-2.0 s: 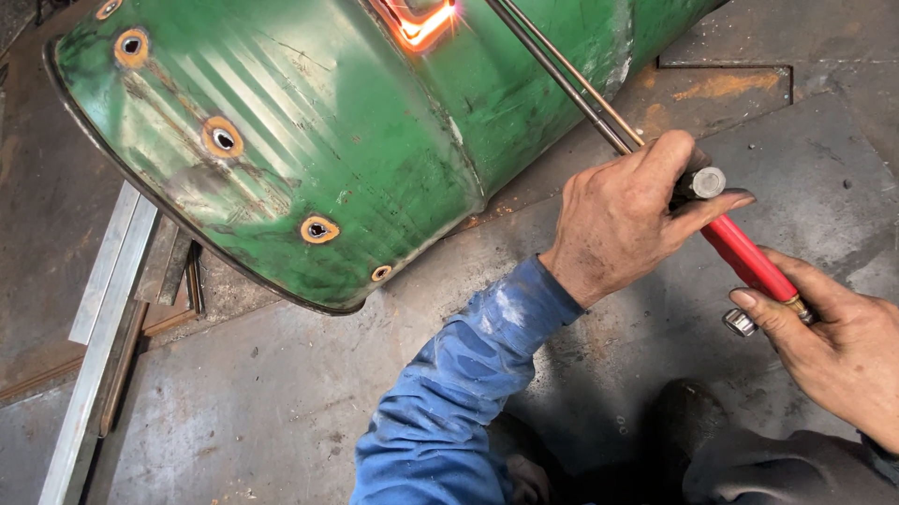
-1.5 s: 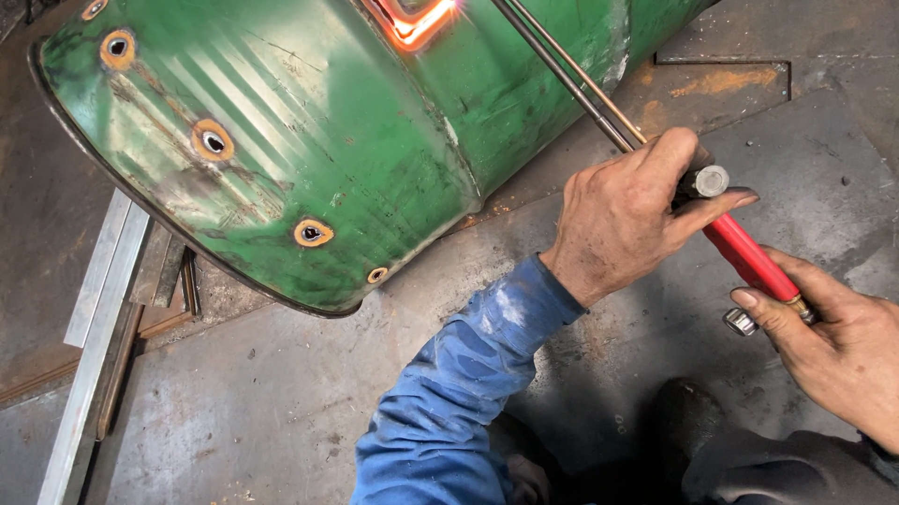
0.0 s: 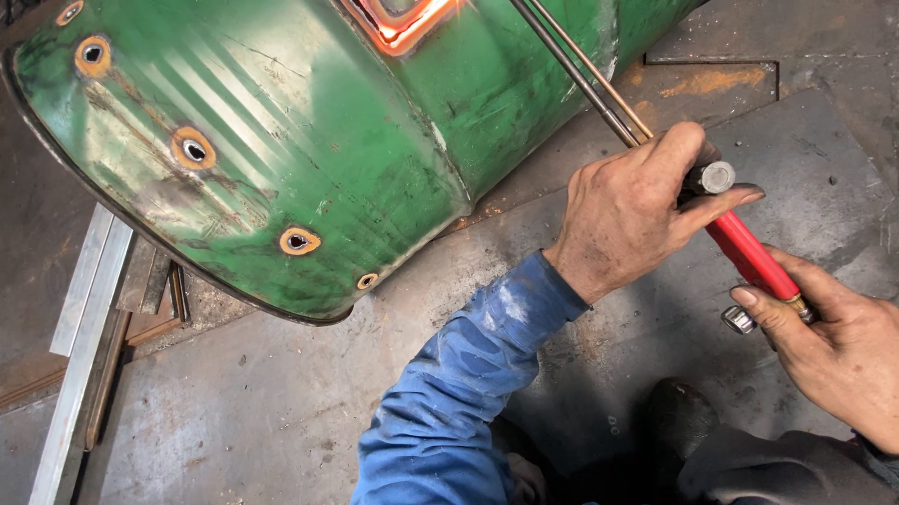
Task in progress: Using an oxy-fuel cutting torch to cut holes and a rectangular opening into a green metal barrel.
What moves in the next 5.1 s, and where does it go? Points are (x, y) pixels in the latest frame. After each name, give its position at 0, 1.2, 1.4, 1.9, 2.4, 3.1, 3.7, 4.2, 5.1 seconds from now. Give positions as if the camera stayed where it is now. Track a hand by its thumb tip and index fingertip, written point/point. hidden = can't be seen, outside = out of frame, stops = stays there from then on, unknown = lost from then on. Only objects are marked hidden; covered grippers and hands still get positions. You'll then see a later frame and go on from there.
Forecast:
red-handled cutting torch: (695, 192) (706, 195) (707, 195) (709, 196) (716, 197) (732, 202) stops
left hand: (755, 201)/(696, 173) (767, 202)/(705, 176) (769, 202)/(705, 175) (770, 205)/(704, 177) (776, 206)/(712, 176) (792, 210)/(729, 181) (791, 212)/(728, 182) (788, 212)/(727, 181) (786, 207)/(726, 178)
right hand: (740, 295)/(757, 252) (746, 301)/(767, 259) (749, 300)/(767, 257) (749, 303)/(768, 259) (751, 305)/(769, 263) (759, 313)/(779, 271) stops

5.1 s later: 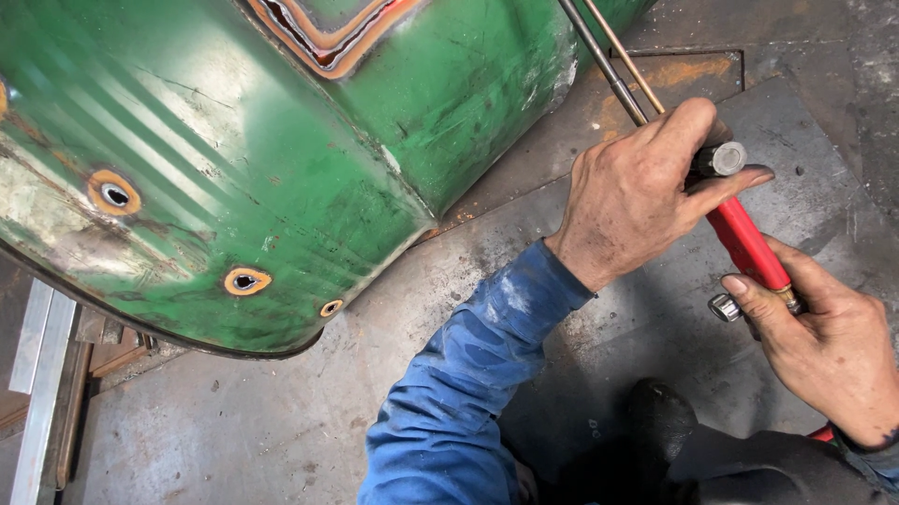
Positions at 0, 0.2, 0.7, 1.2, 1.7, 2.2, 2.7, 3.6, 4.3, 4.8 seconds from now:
red-handled cutting torch: (704, 174) (705, 172) (706, 172) (711, 171) (715, 170) (719, 170) (721, 170) (727, 168) (727, 184) outside
left hand: (763, 179)/(701, 151) (764, 177)/(701, 151) (763, 176)/(704, 148) (769, 176)/(712, 142) (774, 176)/(713, 147) (781, 176)/(714, 147) (783, 175)/(717, 146) (786, 173)/(727, 141) (782, 192)/(733, 160) outside
right hand: (731, 287)/(746, 244) (732, 286)/(746, 243) (732, 289)/(745, 244) (731, 287)/(746, 244) (734, 290)/(746, 248) (738, 291)/(752, 248) (735, 290)/(751, 248) (735, 290)/(752, 249) (739, 303)/(756, 263) outside

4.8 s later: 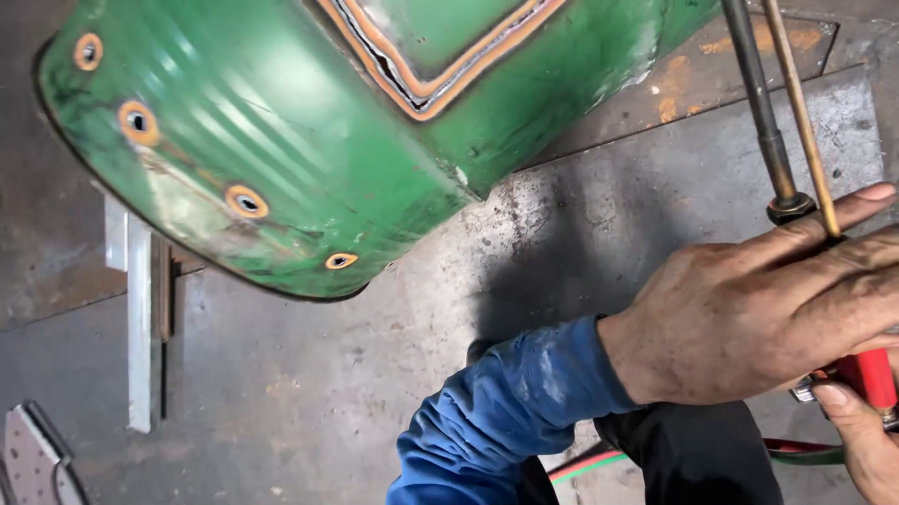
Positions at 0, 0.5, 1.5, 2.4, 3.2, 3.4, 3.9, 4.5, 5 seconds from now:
red-handled cutting torch: (840, 281) (717, 176) (655, 187) (654, 193) (661, 197) (663, 197) (669, 195) (679, 193) (687, 192)
left hand: (859, 318)/outside (806, 176)/(760, 52) (680, 164)/(657, 111) (684, 176)/(652, 120) (699, 180)/(660, 131) (700, 184)/(661, 132) (706, 180)/(666, 132) (722, 185)/(685, 142) (731, 177)/(689, 140)
right hand: (821, 377)/(833, 355) (764, 335)/(779, 254) (699, 304)/(709, 240) (696, 307)/(708, 242) (699, 310)/(717, 248) (699, 311)/(717, 249) (702, 311)/(720, 248) (704, 308)/(725, 246) (710, 308)/(732, 247)

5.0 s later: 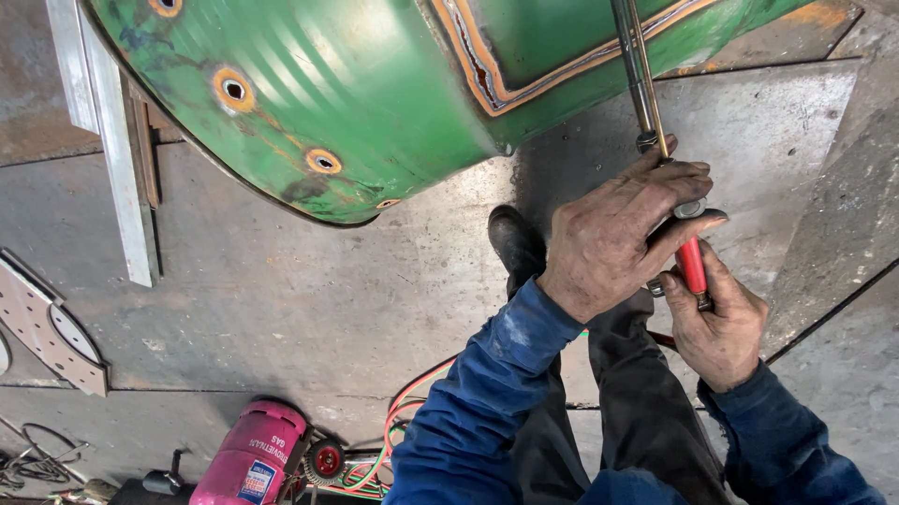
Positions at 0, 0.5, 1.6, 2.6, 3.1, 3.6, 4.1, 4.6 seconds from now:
red-handled cutting torch: (678, 208) (683, 207) (694, 207) (704, 204) (708, 205) (714, 203) stops
left hand: (713, 231)/(696, 196) (717, 227)/(702, 191) (733, 229)/(712, 193) (745, 231)/(725, 193) (749, 229)/(730, 191) (754, 227)/(739, 189) (756, 228)/(741, 190) (763, 226)/(747, 187)
right hand: (664, 279)/(693, 240) (666, 279)/(696, 238) (673, 280)/(704, 239) (679, 279)/(711, 240) (680, 277)/(713, 238) (682, 277)/(716, 237) stops

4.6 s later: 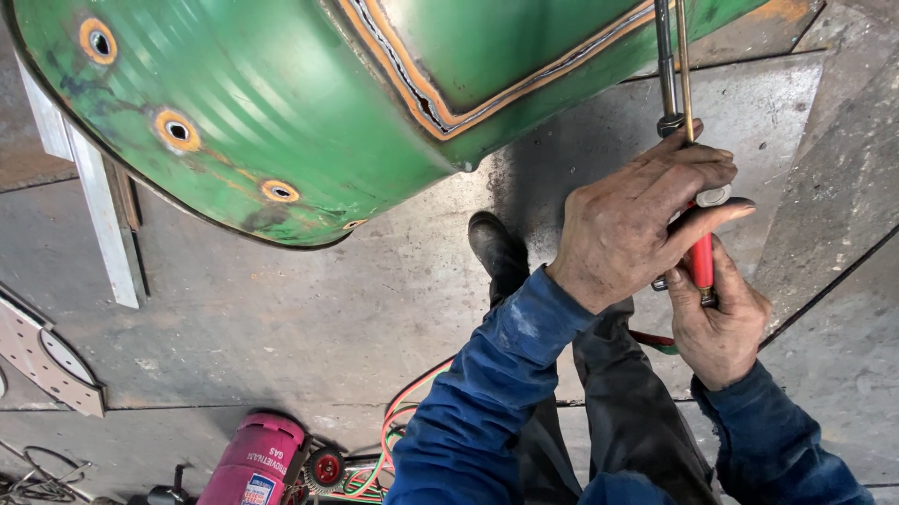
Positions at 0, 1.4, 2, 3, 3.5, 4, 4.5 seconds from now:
red-handled cutting torch: (697, 196) (704, 192) (708, 194) (709, 199) (708, 202) (710, 206) (711, 211)
left hand: (736, 221)/(718, 183) (745, 214)/(730, 175) (749, 220)/(732, 178) (751, 224)/(732, 184) (749, 228)/(734, 186) (752, 232)/(737, 189) (753, 239)/(736, 197)
right hand: (670, 269)/(704, 228) (673, 266)/(708, 226) (675, 268)/(712, 228) (678, 272)/(712, 235) (678, 276)/(712, 239) (681, 278)/(714, 242) (682, 282)/(717, 245)

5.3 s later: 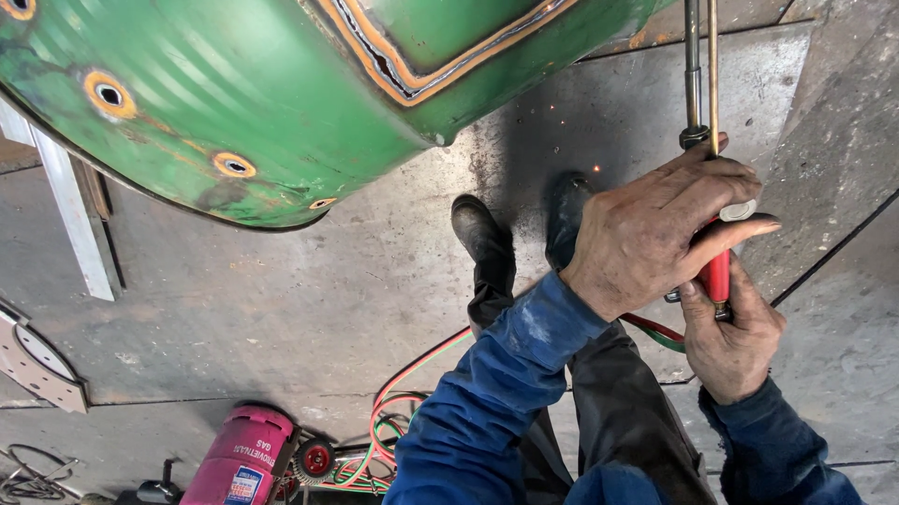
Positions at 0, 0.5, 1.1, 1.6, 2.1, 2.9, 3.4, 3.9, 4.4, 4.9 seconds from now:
red-handled cutting torch: (715, 210) (717, 215) (717, 222) (716, 224) (715, 228) (714, 233) (715, 238) (715, 241) stops
left hand: (759, 240)/(740, 201) (756, 245)/(744, 204) (758, 257)/(743, 213) (756, 257)/(739, 217) (756, 261)/(737, 223) (753, 264)/(733, 228) (753, 268)/(733, 233) (753, 271)/(734, 236) (750, 273)/(732, 240) (753, 276)/(733, 244)
right hand: (684, 281)/(717, 245) (687, 287)/(721, 249) (690, 290)/(722, 254) (689, 293)/(723, 255) (691, 296)/(723, 258) (690, 299)/(721, 266) (690, 302)/(724, 266) (692, 304)/(725, 273) stops

